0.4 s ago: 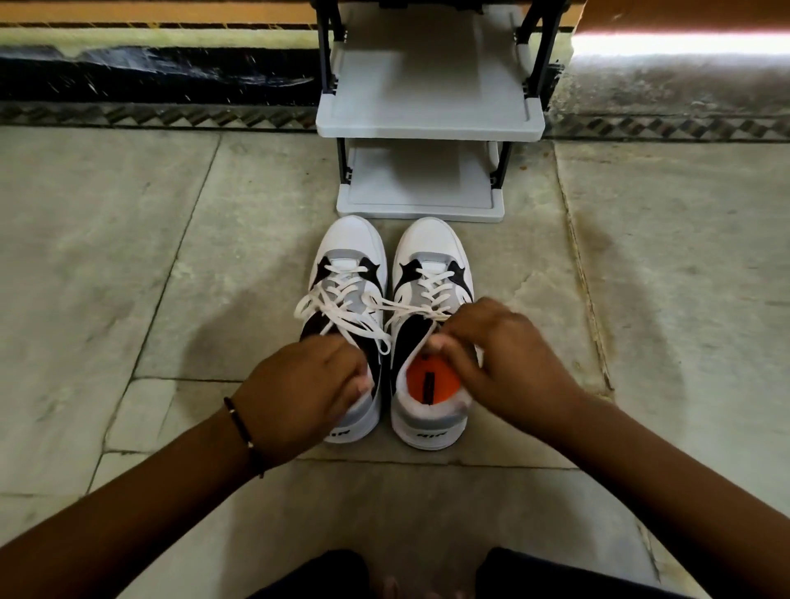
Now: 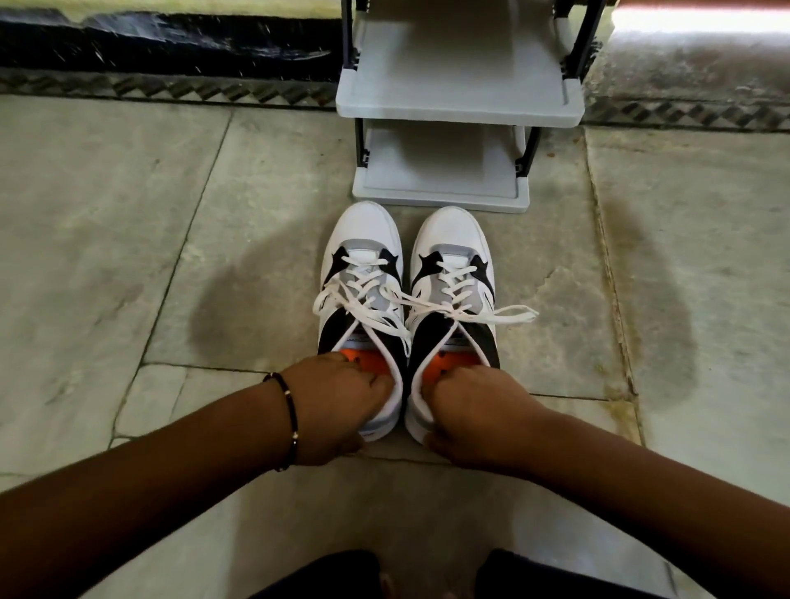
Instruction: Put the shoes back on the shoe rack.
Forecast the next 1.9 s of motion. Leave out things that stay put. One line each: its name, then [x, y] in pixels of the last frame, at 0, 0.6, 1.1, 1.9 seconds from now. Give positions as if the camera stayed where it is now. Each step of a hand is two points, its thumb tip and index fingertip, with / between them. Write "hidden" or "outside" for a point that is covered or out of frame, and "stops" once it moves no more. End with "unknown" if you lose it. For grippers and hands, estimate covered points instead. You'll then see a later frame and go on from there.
white and black sneaker: [362, 316] [371, 297] [358, 64] outside
white and black sneaker: [453, 321] [468, 302] [748, 27] outside
left hand: [361, 431]/[378, 376] [339, 420]/[382, 366] unknown
right hand: [416, 416]/[425, 394] [466, 418]/[447, 406] unknown

